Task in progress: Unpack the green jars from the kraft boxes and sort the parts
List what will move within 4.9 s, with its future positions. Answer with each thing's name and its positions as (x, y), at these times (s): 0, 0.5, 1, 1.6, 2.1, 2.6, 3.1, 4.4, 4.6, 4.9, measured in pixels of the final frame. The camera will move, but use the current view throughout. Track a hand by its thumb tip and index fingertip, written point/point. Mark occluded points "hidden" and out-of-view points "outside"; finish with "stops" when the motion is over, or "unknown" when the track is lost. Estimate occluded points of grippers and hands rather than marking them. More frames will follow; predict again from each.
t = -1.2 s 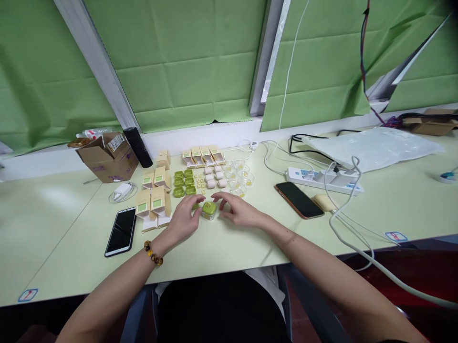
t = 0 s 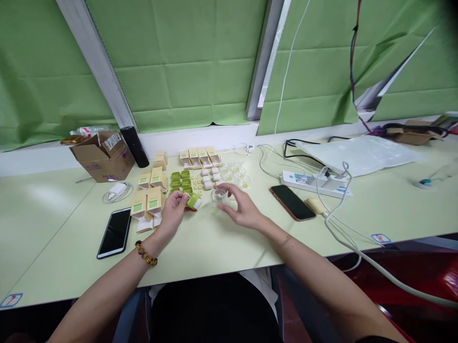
clear plastic jar cup: (219, 196) (251, 186) (250, 191) stops
left hand: (192, 193)/(188, 198) (196, 196)/(190, 201) (198, 198)/(192, 203) (196, 197)/(191, 202) (195, 203)/(194, 203) (195, 199)/(192, 194) (203, 209)/(203, 201) (199, 211)/(203, 201) (205, 211)/(205, 198) (206, 210)/(204, 200)
right hand: (221, 204)/(218, 189) (258, 187)/(254, 190) (258, 193)/(252, 196) (253, 184)/(247, 185) (201, 209)/(193, 200) (207, 208)/(201, 202) (207, 212)/(199, 204) (207, 211)/(197, 204) (209, 208)/(200, 198) (207, 207)/(202, 200)

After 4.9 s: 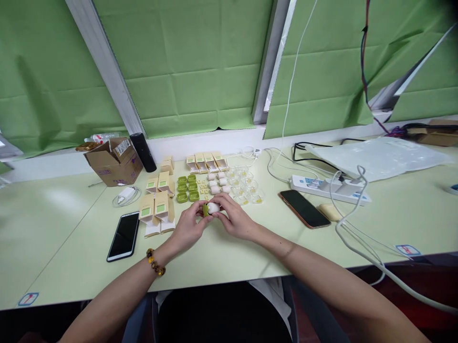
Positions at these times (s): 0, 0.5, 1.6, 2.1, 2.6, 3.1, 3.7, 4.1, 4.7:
green jar lid: (205, 210) (199, 201) (198, 198) (210, 210) (213, 207) (211, 210) (209, 208) (208, 206) (210, 216)
white jar insert: (213, 208) (220, 192) (224, 199) hidden hidden hidden hidden hidden hidden
left hand: (213, 215)/(211, 205) (203, 205)/(198, 194) (201, 203)/(196, 192) (212, 217)/(208, 200) (205, 208)/(204, 207) (204, 210)/(203, 212) (202, 210)/(203, 213) (208, 215)/(204, 196) (210, 222)/(215, 207)
right hand: (214, 213)/(209, 205) (221, 196)/(218, 189) (222, 201)/(219, 192) (214, 216)/(207, 198) (211, 217)/(212, 200) (209, 220)/(209, 203) (207, 218)/(207, 203) (212, 212)/(210, 200) (216, 212)/(212, 216)

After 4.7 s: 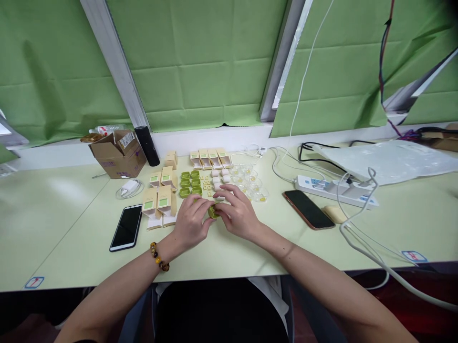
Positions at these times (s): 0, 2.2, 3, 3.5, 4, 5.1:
green jar lid: (213, 212) (199, 204) (199, 204) (199, 204) hidden hidden
small kraft box: (170, 162) (170, 162) (172, 161) (172, 161) (224, 203) (223, 220)
right hand: (219, 208)/(215, 212) (213, 221)/(212, 222) (214, 221)/(212, 223) (213, 221)/(212, 222) (237, 195)/(234, 191) (241, 225)/(228, 208)

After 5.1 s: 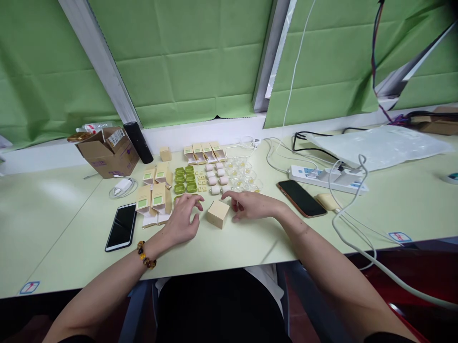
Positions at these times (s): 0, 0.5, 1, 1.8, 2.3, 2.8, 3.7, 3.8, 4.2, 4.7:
small kraft box: (218, 213) (214, 213) (214, 215) (206, 212) (207, 212) (208, 207) (209, 204) (209, 204) (200, 195) (187, 184)
green jar lid: hidden hidden hidden hidden hidden hidden hidden hidden (220, 191) (216, 213)
clear plastic jar cup: hidden hidden hidden hidden hidden hidden hidden hidden (214, 195) (215, 220)
left hand: (196, 216)/(204, 202) (193, 216)/(200, 202) (200, 221)/(204, 198) (202, 219)/(205, 208) (205, 220)/(204, 206) (205, 215)/(208, 197) (199, 212)/(210, 194) (199, 211)/(208, 192) (191, 205)/(196, 183) (185, 190)/(179, 173)
right hand: (236, 218)/(222, 201) (220, 226)/(211, 201) (228, 202)/(214, 194) (213, 213)/(201, 193) (220, 207)/(211, 187) (224, 197)/(213, 195) (211, 202)/(210, 206) (213, 201)/(211, 205) (224, 188)/(229, 190) (220, 210)/(218, 212)

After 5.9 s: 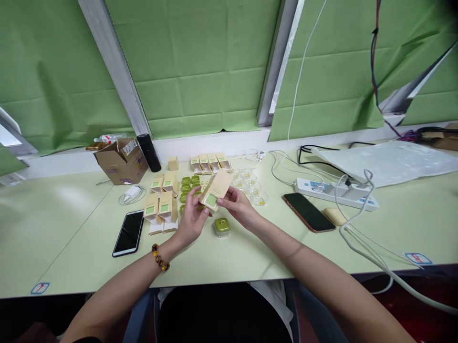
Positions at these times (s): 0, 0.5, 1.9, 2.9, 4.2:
small kraft box: (215, 191) (213, 194) (211, 194) (215, 199) (156, 189)
left hand: (209, 207)/(201, 188) (208, 206)/(201, 195) (211, 210)/(203, 196) (211, 207)/(206, 211) (153, 187)/(147, 185)
right hand: (217, 201)/(214, 189) (213, 207)/(215, 189) (216, 198)/(216, 190) (212, 203)/(213, 201) (221, 201)/(220, 201)

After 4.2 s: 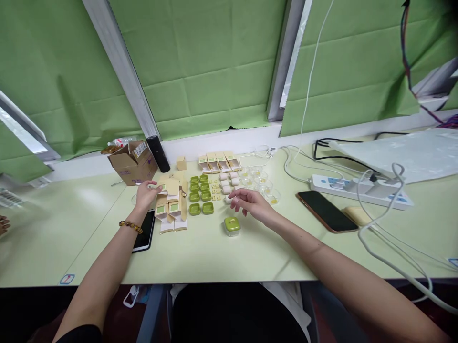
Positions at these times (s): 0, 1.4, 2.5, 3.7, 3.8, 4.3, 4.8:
green jar lid: (232, 224) (233, 223) (213, 205) (217, 207) (217, 207) (215, 208) (210, 208)
clear plastic jar cup: (232, 232) (233, 232) (226, 219) (263, 210) stops
left hand: (163, 187)/(157, 185) (237, 237)/(236, 219) (209, 202)/(206, 206) (213, 202)/(208, 206) (214, 202)/(209, 207) (214, 202)/(208, 207) (212, 207)/(210, 208)
right hand: (230, 200)/(230, 199) (247, 233)/(237, 219) (229, 232)/(220, 209) (272, 216)/(269, 220) (273, 214)/(272, 218) (272, 207)/(268, 201) (221, 215)/(210, 212)

